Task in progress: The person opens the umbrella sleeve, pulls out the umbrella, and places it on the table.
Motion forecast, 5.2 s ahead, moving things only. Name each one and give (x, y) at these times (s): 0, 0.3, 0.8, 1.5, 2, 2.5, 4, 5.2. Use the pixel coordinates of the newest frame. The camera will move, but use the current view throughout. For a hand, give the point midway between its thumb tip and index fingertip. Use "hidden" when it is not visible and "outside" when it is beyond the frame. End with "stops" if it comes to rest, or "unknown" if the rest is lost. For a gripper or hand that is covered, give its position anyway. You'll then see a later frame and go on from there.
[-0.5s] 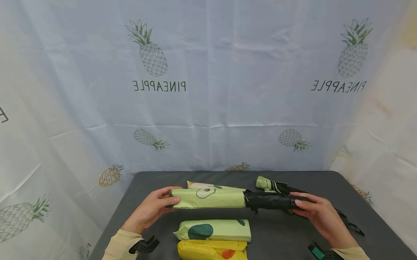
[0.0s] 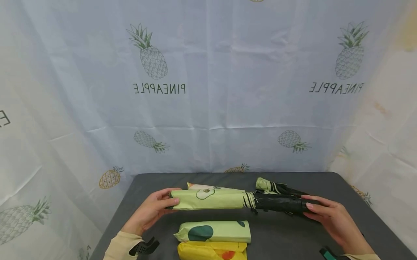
light green avocado-print umbrella sleeve: (208, 199) (206, 201) (205, 207) (207, 211) stops
black folded umbrella with green tip: (276, 203) (286, 207) (306, 214) (311, 220) (311, 223) stops
left hand: (177, 196) (178, 197) (179, 201) (185, 209) (189, 211) (180, 195) (189, 192) (187, 195)
right hand: (306, 201) (321, 206) (340, 217) (344, 227) (345, 240) (319, 203) (242, 198) (247, 195)

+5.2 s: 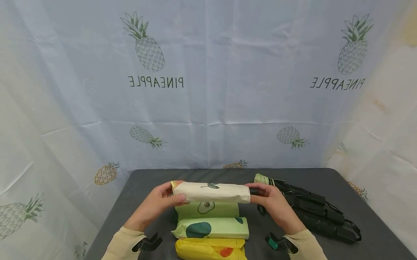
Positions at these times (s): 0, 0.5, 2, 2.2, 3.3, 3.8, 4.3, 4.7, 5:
right hand: (245, 192) (249, 191) (254, 190) (255, 190) (262, 186) (265, 185) (266, 184) stops

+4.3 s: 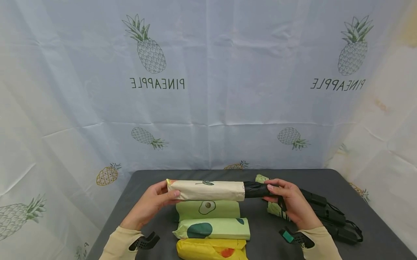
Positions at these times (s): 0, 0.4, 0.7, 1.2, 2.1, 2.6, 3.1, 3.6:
right hand: (267, 185) (268, 185) (269, 184) (273, 183) (278, 182) (281, 181) (284, 181) unknown

